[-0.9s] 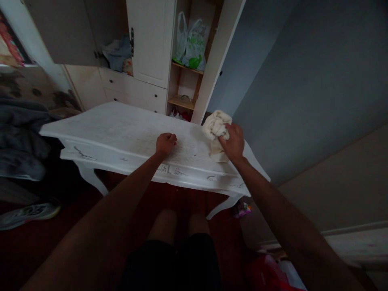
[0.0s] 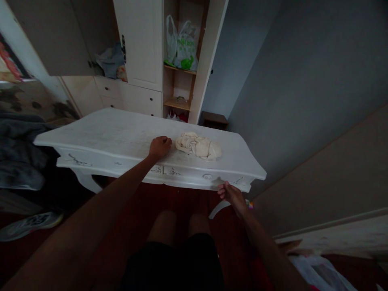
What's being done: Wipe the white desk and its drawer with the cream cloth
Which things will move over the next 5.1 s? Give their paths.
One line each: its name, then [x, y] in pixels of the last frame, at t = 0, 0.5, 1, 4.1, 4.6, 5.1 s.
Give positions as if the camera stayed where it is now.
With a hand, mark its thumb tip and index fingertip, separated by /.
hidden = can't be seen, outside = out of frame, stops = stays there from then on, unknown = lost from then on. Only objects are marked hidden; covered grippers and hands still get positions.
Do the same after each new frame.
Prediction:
cream cloth: [198, 146] [198, 146] [198, 146] [195, 175] [187, 182] [204, 182]
white desk drawer: [206, 176] [207, 176] [208, 180] hidden [211, 221] [207, 216]
left hand: [169, 140]/[171, 145] [168, 140]/[170, 145] [166, 139]/[168, 142] [206, 194]/[217, 175] [200, 195]/[194, 173] [225, 189]/[220, 173]
right hand: [225, 181]/[219, 186] [210, 173]/[202, 179] [209, 179]/[205, 185] unknown

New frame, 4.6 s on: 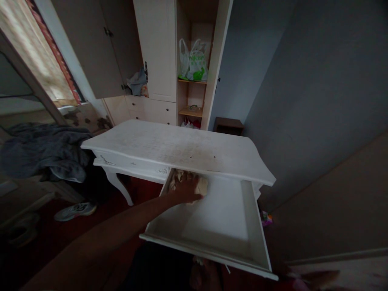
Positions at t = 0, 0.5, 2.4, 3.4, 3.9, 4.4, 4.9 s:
cream cloth: [190, 184] [207, 185] [245, 199] [242, 242] [186, 226] [187, 193] [190, 181]
white desk drawer: [209, 222] [206, 218] [201, 216] [208, 215] [215, 223] [215, 220] [215, 220]
left hand: [201, 196]/[197, 175] [228, 193]/[224, 177] [245, 183]/[247, 181] [249, 257]/[247, 242] [190, 237]/[191, 217] [183, 192]/[192, 187] [188, 178]/[195, 173]
right hand: [203, 257]/[191, 262] [198, 250]/[190, 257] [203, 259]/[197, 267] [203, 259]/[199, 270] [203, 259]/[199, 260] [205, 260]/[200, 262] [205, 260]/[199, 264]

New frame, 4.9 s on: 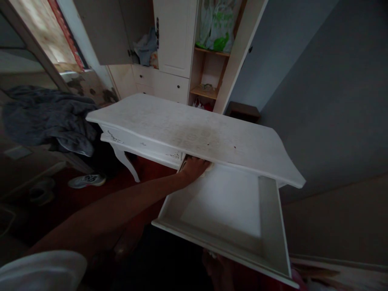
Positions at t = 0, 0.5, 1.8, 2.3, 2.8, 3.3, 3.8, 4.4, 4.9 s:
cream cloth: [203, 169] [201, 187] [249, 255] [284, 252] [271, 205] [249, 201] [254, 195] [239, 212] [231, 221]
white desk drawer: [227, 212] [228, 212] hidden [211, 200] [212, 202] [211, 202] [210, 204] [213, 203] [213, 203]
left hand: [202, 166]/[209, 162] [193, 188]/[204, 172] [255, 270]/[276, 263] [284, 259]/[304, 250] [285, 193]/[268, 188] [259, 180]/[251, 179] [259, 179]/[256, 179] [259, 216]/[258, 213] [253, 247]/[256, 250]

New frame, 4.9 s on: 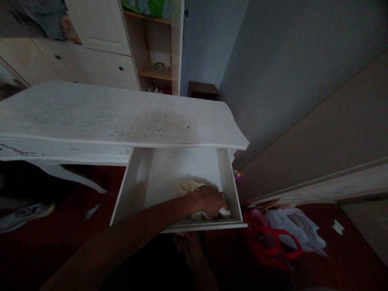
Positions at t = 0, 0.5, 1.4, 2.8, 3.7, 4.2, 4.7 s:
cream cloth: [198, 198] [153, 205] [154, 167] [187, 160] [198, 155] [161, 157] [154, 176]
white desk drawer: [178, 189] [185, 190] [186, 193] [185, 190] [184, 190] [185, 191] [187, 192]
left hand: [217, 213]/[221, 213] [161, 214]/[169, 208] [159, 153]/[165, 147] [211, 166]/[213, 165] [214, 161]/[213, 164] [172, 160]/[178, 160] [158, 173]/[171, 171]

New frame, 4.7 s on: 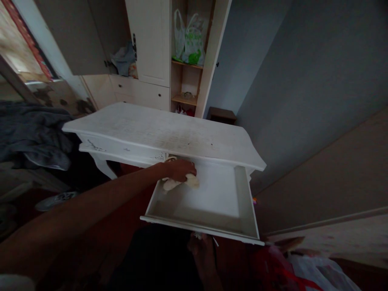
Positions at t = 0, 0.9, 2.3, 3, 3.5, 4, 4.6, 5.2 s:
cream cloth: [181, 179] [175, 127] [174, 129] [174, 129] [175, 129] [175, 129] [173, 130] [170, 139]
white desk drawer: [205, 200] [201, 195] [206, 181] [205, 168] [204, 167] stops
left hand: [185, 177]/[195, 177] [177, 133]/[172, 119] [176, 133]/[172, 120] [176, 133]/[172, 121] [175, 134]/[172, 121] [175, 133]/[172, 121] [175, 133]/[171, 121] [170, 146]/[162, 131]
right hand: [203, 232]/[195, 235] [205, 235]/[191, 246] [210, 197]/[199, 203] [210, 168]/[202, 174] [209, 165]/[203, 169] [206, 168]/[202, 169] [240, 155]/[235, 159] [248, 140]/[246, 145]

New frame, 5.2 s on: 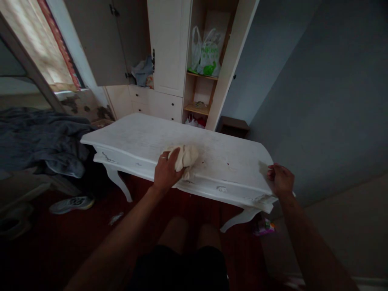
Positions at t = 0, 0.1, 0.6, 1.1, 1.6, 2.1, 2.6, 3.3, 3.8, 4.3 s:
cream cloth: [184, 158] [182, 170] [203, 192] [218, 197] [225, 210] [206, 191] [189, 187] [223, 211] [251, 209] [260, 214]
left hand: [185, 166]/[177, 149] [183, 178]/[175, 160] [206, 195]/[199, 180] [218, 210]/[222, 190] [224, 219]/[229, 202] [205, 195]/[199, 182] [185, 183]/[181, 179] [218, 208]/[214, 199] [243, 194]/[239, 186] [256, 200]/[250, 189]

